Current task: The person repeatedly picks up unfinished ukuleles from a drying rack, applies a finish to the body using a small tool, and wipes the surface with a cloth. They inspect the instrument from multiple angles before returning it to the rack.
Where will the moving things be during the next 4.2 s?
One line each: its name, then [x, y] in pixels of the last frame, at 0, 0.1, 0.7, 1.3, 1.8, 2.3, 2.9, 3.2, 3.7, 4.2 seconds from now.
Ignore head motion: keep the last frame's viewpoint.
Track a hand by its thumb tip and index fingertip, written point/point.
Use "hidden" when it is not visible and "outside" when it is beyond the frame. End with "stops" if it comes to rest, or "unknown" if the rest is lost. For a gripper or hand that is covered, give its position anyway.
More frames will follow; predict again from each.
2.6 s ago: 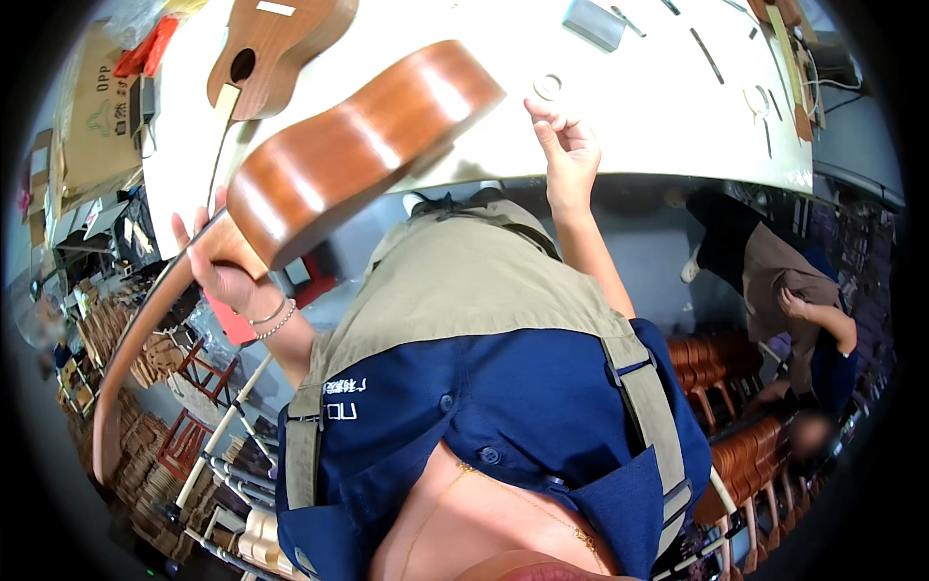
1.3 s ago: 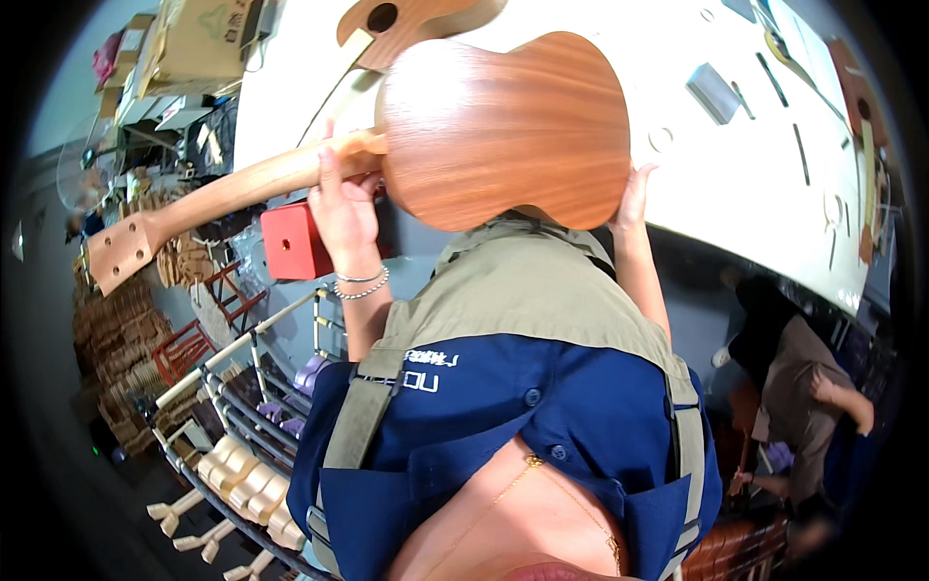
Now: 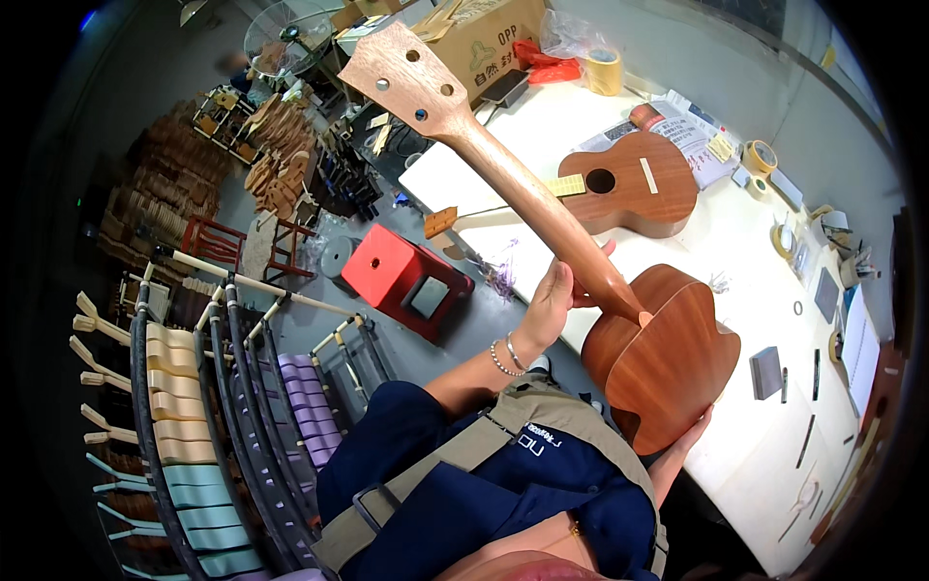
brown wooden ukulele: [660, 349] [659, 350] [646, 341] [541, 307] [556, 294] [596, 313] [611, 274] [626, 180] [625, 184] [663, 374]
brown wooden ukulele: [621, 183] [621, 183] [621, 183] [621, 183] [621, 183] [621, 183] [621, 183] [621, 183] [507, 200] [700, 297]
left hand: [560, 256]/[585, 229] [558, 253]/[579, 221] [546, 236]/[585, 222] [538, 217]/[522, 178] [455, 241]/[495, 214] [398, 247]/[462, 226] [487, 247]/[500, 247] [511, 191]/[526, 203] [515, 187]/[526, 187] [613, 224]/[623, 206]
right hand: [713, 399]/[699, 377] [717, 399]/[700, 378] [695, 389]/[664, 377] [670, 347]/[618, 344] [660, 338]/[610, 335] [662, 345]/[627, 335] [709, 300]/[702, 288] [708, 177]/[705, 173] [704, 188]/[699, 185] [662, 454]/[671, 426]

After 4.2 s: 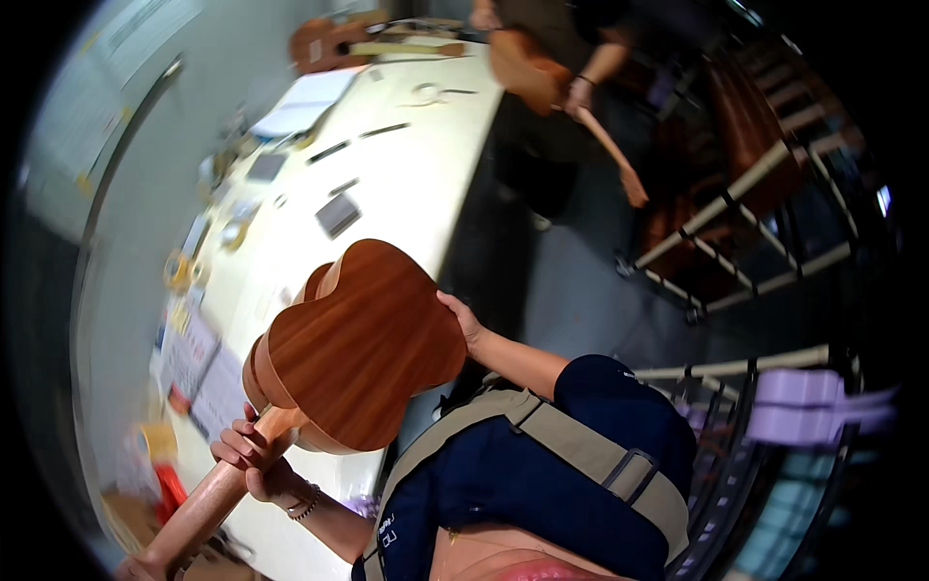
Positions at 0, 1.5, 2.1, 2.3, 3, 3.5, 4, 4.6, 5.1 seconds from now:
brown wooden ukulele: [360, 352] [761, 311] [828, 291] [834, 272] [805, 182] [780, 176] [774, 175] [789, 199] hidden
brown wooden ukulele: [279, 356] [759, 308] [826, 309] [846, 283] [811, 164] [786, 153] [783, 152] [792, 176] hidden
left hand: [256, 468]/[240, 457] [753, 168]/[741, 143] [740, 143]/[729, 139] [738, 142]/[720, 133] [744, 152]/[721, 144] [747, 152]/[724, 145] [746, 154]/[723, 149] [731, 145]/[717, 141] [755, 153]/[738, 144]
right hand: [437, 292]/[412, 297] [797, 313]/[795, 319] [858, 290]/[860, 297] [863, 260]/[866, 262] [831, 162]/[830, 153] [805, 133]/[813, 125] [798, 181]/[806, 177] [805, 275]/[801, 271] [672, 325]/[666, 328]

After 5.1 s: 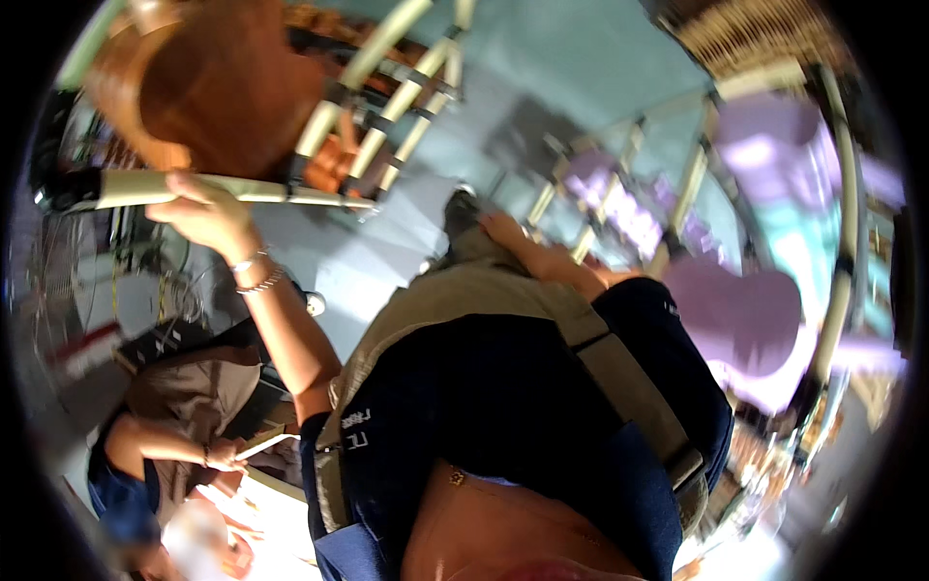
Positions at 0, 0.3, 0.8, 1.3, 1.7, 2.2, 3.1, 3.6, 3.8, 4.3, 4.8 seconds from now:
brown wooden ukulele: hidden [592, 320] [592, 320] [592, 320] [599, 325] [567, 482] [489, 532] [496, 537] [503, 544] [513, 533] [520, 529]
left hand: [182, 160]/[175, 181] [178, 130]/[173, 161] [379, 256]/[342, 252] [488, 416]/[475, 413] [521, 430]/[511, 426] [569, 487]/[550, 486] outside outside outside outside outside
right hand: [487, 222]/[487, 224] [498, 293]/[503, 291] [572, 317]/[571, 319] [659, 284]/[664, 284] [625, 348]/[633, 335] [554, 554]/[543, 552] [438, 536]/[451, 533] [429, 544]/[444, 539] [439, 560]/[451, 554] [448, 557]/[457, 538] [453, 542]/[465, 528]

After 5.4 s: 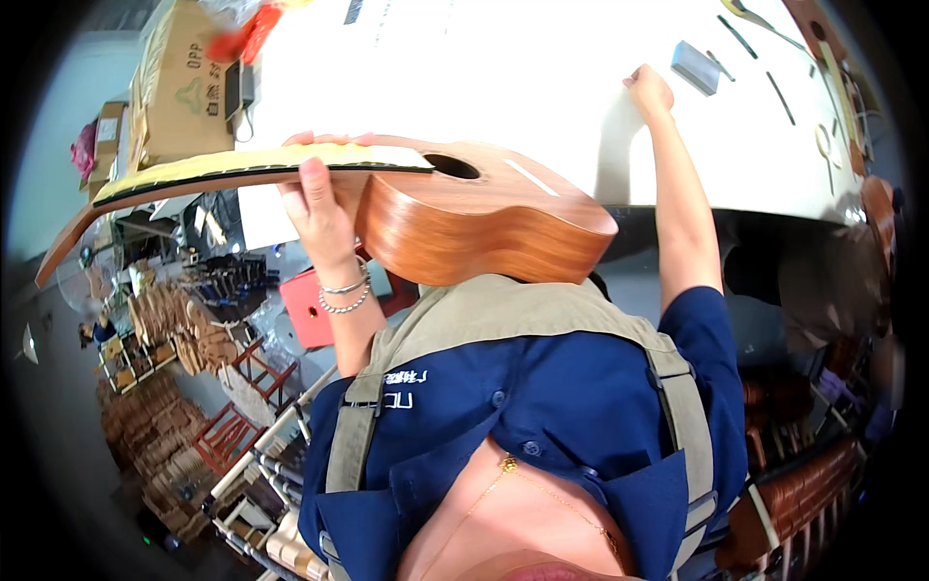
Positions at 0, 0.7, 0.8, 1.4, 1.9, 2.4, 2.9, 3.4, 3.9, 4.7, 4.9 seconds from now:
brown wooden ukulele: [467, 211] [454, 222] [452, 223] [457, 223] [456, 224] [455, 222] [468, 211] [481, 134] [477, 136] [437, 163] [435, 167]
small flat metal scraper: hidden [503, 173] [497, 172] [515, 183] [514, 180] [507, 176] [572, 99] [586, 106] [601, 113] stops
left hand: [306, 160]/[310, 133] [336, 163]/[329, 126] [335, 165]/[327, 128] [332, 163]/[325, 129] [336, 163]/[328, 128] [334, 163]/[329, 129] [320, 162]/[320, 132] [284, 198]/[242, 73] [302, 202]/[288, 117] [260, 213]/[277, 180] [268, 215]/[283, 191]
right hand: [619, 77]/[633, 75] [458, 191]/[455, 172] [449, 190]/[450, 170] [484, 193]/[479, 177] [473, 195]/[467, 175] [468, 191]/[463, 174] [580, 97]/[589, 80] [587, 158]/[575, 139] [570, 176]/[570, 155] [558, 198]/[589, 126] [549, 205]/[583, 123]

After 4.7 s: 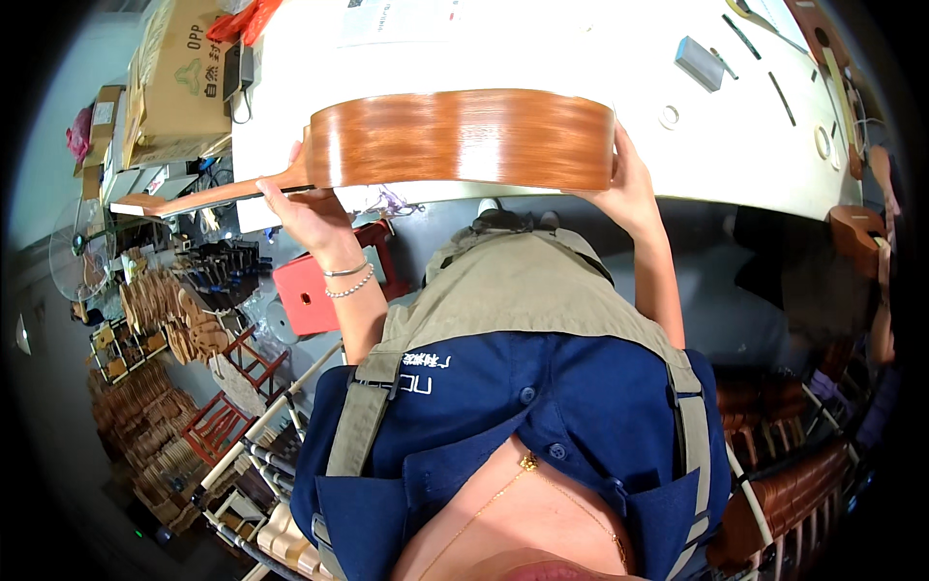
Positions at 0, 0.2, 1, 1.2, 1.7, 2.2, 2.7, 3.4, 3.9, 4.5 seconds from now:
brown wooden ukulele: [443, 141] [440, 145] [350, 214] [395, 164] [430, 164] [450, 137] [481, 128] [448, 130] [444, 127] [481, 139]
left hand: [257, 187]/[275, 156] [264, 192]/[280, 168] [301, 273]/[308, 257] [289, 248]/[298, 229] [267, 191]/[268, 179] [304, 137]/[267, 120] [358, 103]/[287, 72] [263, 166]/[265, 133] [275, 171]/[289, 150] [315, 154]/[318, 124]
right hand: [564, 182]/[596, 113] [554, 188]/[591, 109] [469, 202]/[440, 136] [557, 135]/[508, 75] [528, 179]/[550, 91] [556, 164]/[586, 74] [533, 171]/[564, 77] [584, 123]/[573, 108] [626, 126]/[576, 103] [639, 159]/[604, 133]

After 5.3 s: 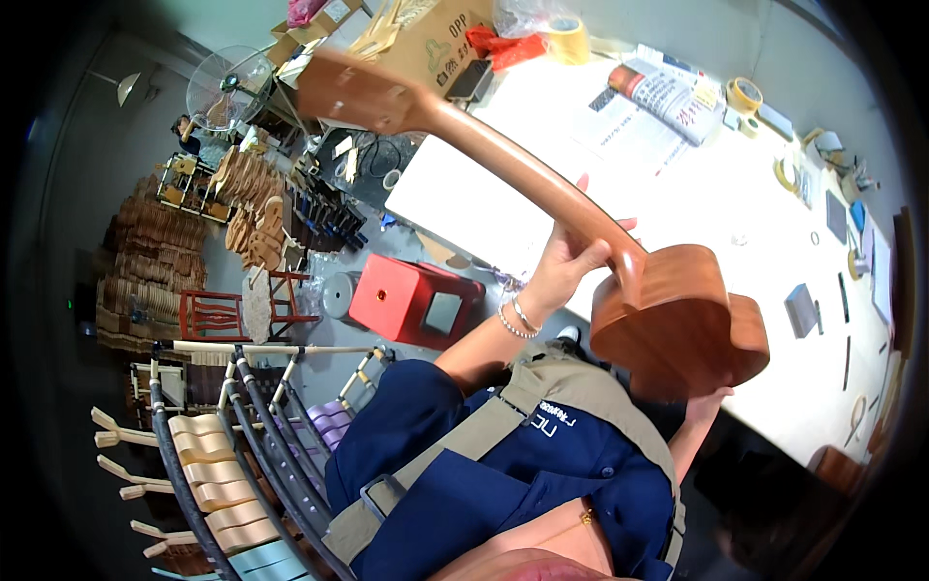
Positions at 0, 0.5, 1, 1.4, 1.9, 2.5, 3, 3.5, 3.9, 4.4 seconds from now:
brown wooden ukulele: [671, 320] [675, 315] [664, 320] [667, 321] [548, 226] [557, 153] [579, 135] [626, 157] hidden hidden
left hand: [601, 240]/[597, 189] [556, 206]/[573, 173] [553, 208]/[594, 191] [574, 216]/[606, 193] [574, 129]/[559, 93] [398, 103]/[407, 88] [501, 151]/[525, 154] [666, 207]/[671, 200] [702, 384]/[713, 374] [661, 463]/[674, 448]
right hand: [726, 387]/[720, 355] [736, 370]/[715, 344] [705, 379]/[680, 374] [696, 363]/[671, 368] [698, 340]/[659, 328] [694, 346]/[660, 331] [678, 367]/[658, 350] [598, 458]/[595, 447] [451, 534]/[449, 528] [451, 557]/[438, 557]

